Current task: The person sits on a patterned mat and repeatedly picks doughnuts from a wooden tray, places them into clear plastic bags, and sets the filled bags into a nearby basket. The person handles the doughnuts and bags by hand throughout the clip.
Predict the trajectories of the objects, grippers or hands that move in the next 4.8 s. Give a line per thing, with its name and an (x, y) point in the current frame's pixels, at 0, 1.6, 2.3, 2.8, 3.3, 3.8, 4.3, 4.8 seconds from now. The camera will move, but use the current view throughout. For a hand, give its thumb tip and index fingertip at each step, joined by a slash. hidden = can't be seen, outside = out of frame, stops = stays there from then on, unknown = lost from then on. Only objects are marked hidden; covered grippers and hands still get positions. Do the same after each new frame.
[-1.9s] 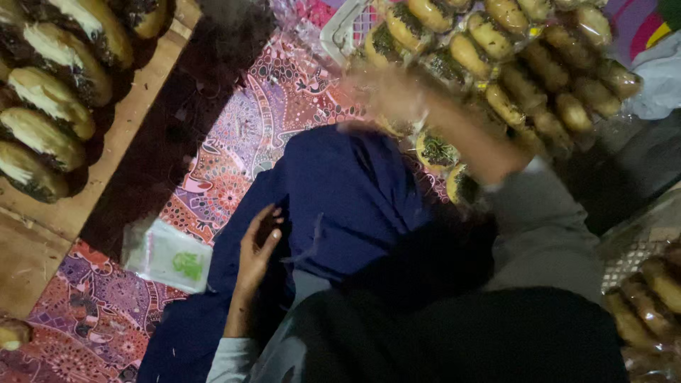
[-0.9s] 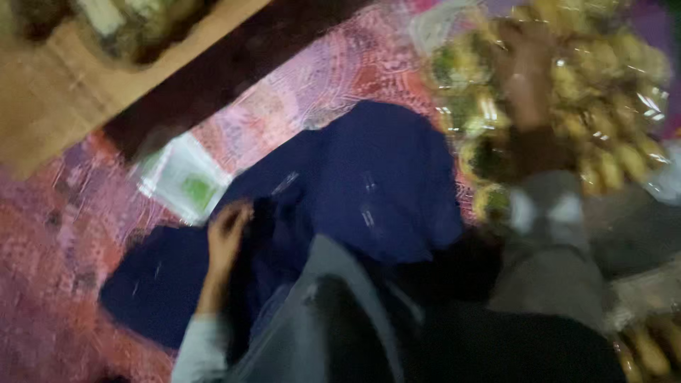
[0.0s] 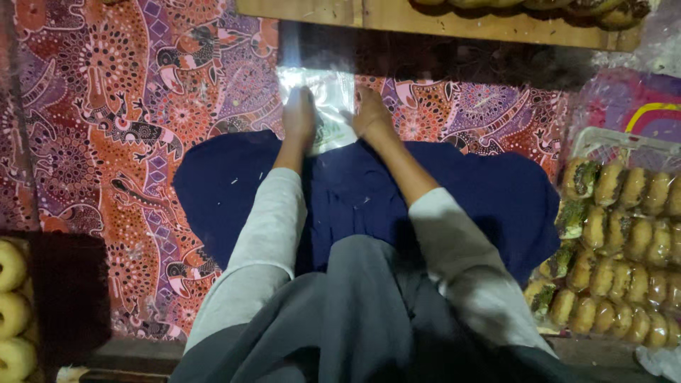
sprinkle and cream doughnut: hidden hidden (295, 9) (140, 97) (16, 263) (12, 250) (134, 228) (75, 203)
clear plastic bag with green logo: (322, 106) (328, 15) (310, 17) (234, 79) (116, 223) (97, 220) (160, 216) (99, 193)
left hand: (307, 96)/(306, 94) (301, 11)/outside (278, 22)/outside (315, 131)/(303, 116) (167, 190)/(172, 182) (170, 194)/(173, 184) (156, 203)/(182, 187) (167, 205)/(177, 218)

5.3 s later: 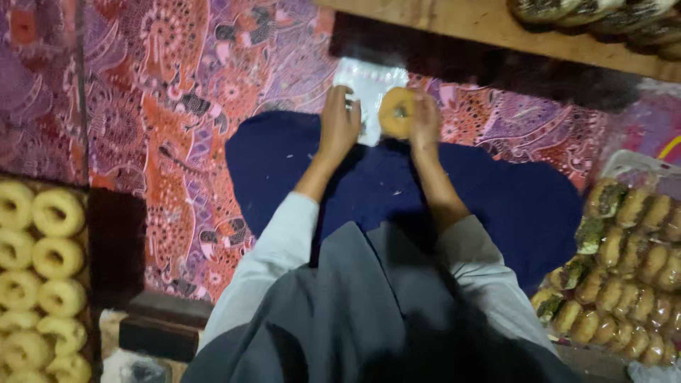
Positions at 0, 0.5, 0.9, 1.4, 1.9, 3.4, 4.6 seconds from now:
sprinkle and cream doughnut: (399, 112) (420, 122) stops
sprinkle and cream doughnut: (548, 7) (548, 7) (548, 7) (548, 7) (548, 7) (335, 106) (255, 195)
clear plastic bag with green logo: (399, 112) (420, 122) stops
clear plastic bag with green logo: (367, 98) (346, 115) (346, 124) (381, 78) (381, 111) (338, 102) (263, 188)
left hand: (354, 108)/(348, 99) (348, 121)/(348, 116) (322, 98)/(315, 76) (386, 130)/(383, 112) (364, 56)/(363, 45) (366, 142)/(363, 132) (238, 185)/(243, 180)
right hand: (411, 99)/(410, 93) (375, 111)/(389, 89) (359, 106)/(361, 93) (384, 111)/(390, 67) (419, 91)/(418, 73) (353, 123)/(362, 80) (272, 153)/(253, 134)

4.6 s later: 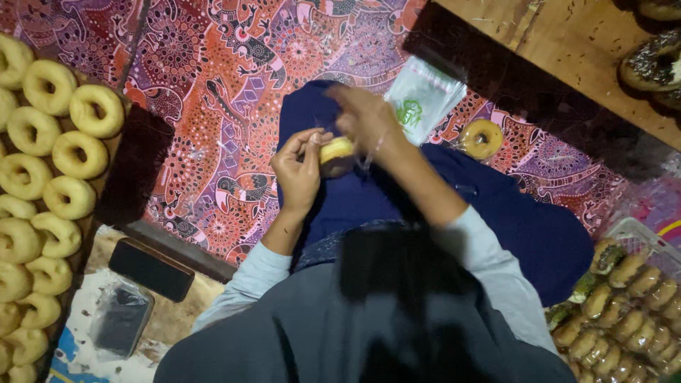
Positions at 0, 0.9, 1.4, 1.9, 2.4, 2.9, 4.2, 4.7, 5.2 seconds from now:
sprinkle and cream doughnut: (336, 154) (331, 149) (334, 108) (431, 122) (506, 136) (508, 143) stops
sprinkle and cream doughnut: hidden hidden hidden hidden hidden hidden (507, 24) (502, 5) (398, 90)
clear plastic bag with green logo: (334, 149) (327, 144) (333, 109) (430, 122) (504, 135) (506, 143) stops
clear plastic bag with green logo: (422, 101) (422, 101) (422, 101) (422, 101) (422, 101) (515, 85) outside outside (401, 85)
left hand: (312, 137)/(317, 134) (295, 136)/(300, 139) (304, 138)/(305, 150) (411, 125)/(405, 125) (428, 97)/(434, 94) (411, 69)/(409, 30) outside (473, 83)/(440, 47) (376, 114)/(381, 107)
right hand: (354, 118)/(345, 92) (352, 124)/(350, 127) (357, 120)/(364, 129) (446, 115)/(451, 107) (527, 123)/(527, 110) (454, 95)/(465, 76) (469, 76)/(522, 18) (462, 53)/(525, 2) (388, 112)/(394, 90)

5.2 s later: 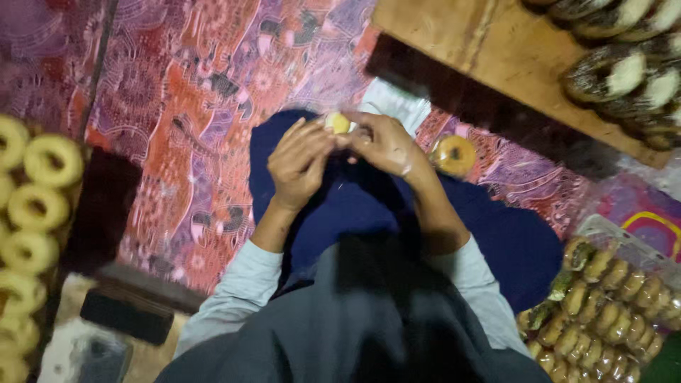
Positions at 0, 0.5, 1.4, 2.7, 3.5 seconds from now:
sprinkle and cream doughnut: (455, 155) (455, 155) (455, 155) (455, 155) (463, 168)
sprinkle and cream doughnut: (338, 128) (279, 173) (309, 160) (307, 142) (488, 155)
clear plastic bag with green logo: (453, 155) (453, 155) (453, 155) (453, 155) (462, 168)
clear plastic bag with green logo: (338, 126) (287, 161) (309, 151) (306, 139) (483, 155)
left hand: (328, 143)/(331, 137) (274, 142)/(274, 128) (302, 143)/(306, 136) (280, 159)/(278, 176) (467, 151)/(450, 142)
right hand: (342, 139)/(346, 115) (292, 146)/(285, 132) (314, 132)/(306, 105) (367, 143)/(372, 149) (494, 153)/(490, 153)

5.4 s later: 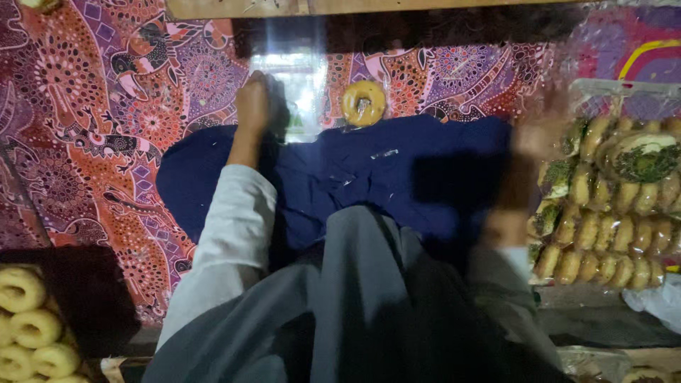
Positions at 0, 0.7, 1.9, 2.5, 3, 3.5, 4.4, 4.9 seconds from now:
sprinkle and cream doughnut: hidden hidden outside (223, 2) outside (145, 206) (146, 213) (144, 189)
clear plastic bag with green logo: (291, 96) (295, 77) (260, 0) outside (272, 4) (200, 175) (195, 190) (184, 162)
left hand: (273, 84)/(271, 84) (290, 69)/(285, 57) outside outside (312, 75)/(307, 63) (171, 170)/(175, 163) (180, 182)/(179, 172) (171, 198)/(165, 185)
right hand: (584, 159)/(588, 108) (307, 78)/(304, 54) outside (278, 51)/outside (294, 40)/outside (198, 165)/(198, 155) (204, 178)/(172, 161) (235, 188)/(226, 155)

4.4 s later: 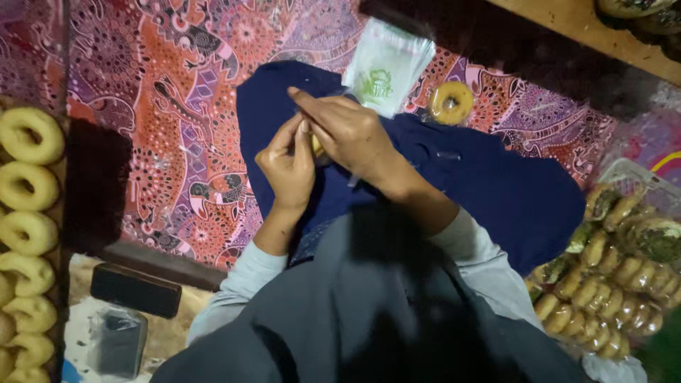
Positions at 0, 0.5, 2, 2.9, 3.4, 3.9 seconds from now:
sprinkle and cream doughnut: (450, 103) (450, 103) (461, 120) (550, 158) hidden hidden
sprinkle and cream doughnut: (317, 144) (314, 117) (479, 102) (594, 171) (632, 273) (676, 286)
clear plastic bag with green logo: (449, 103) (449, 103) (461, 120) (550, 158) hidden hidden
clear plastic bag with green logo: (316, 136) (319, 103) (479, 102) (594, 171) (632, 273) (676, 286)
left hand: (300, 121)/(301, 111) (304, 135)/(299, 119) (450, 104)/(434, 99) (436, 86)/(441, 62) (372, 58)/(378, 47) (390, 48)/(389, 39)
right hand: (322, 127)/(311, 98) (331, 148)/(328, 111) (471, 97)/(486, 92) (540, 188)/(556, 167) (623, 272)/(624, 286) (512, 137)/(515, 126)

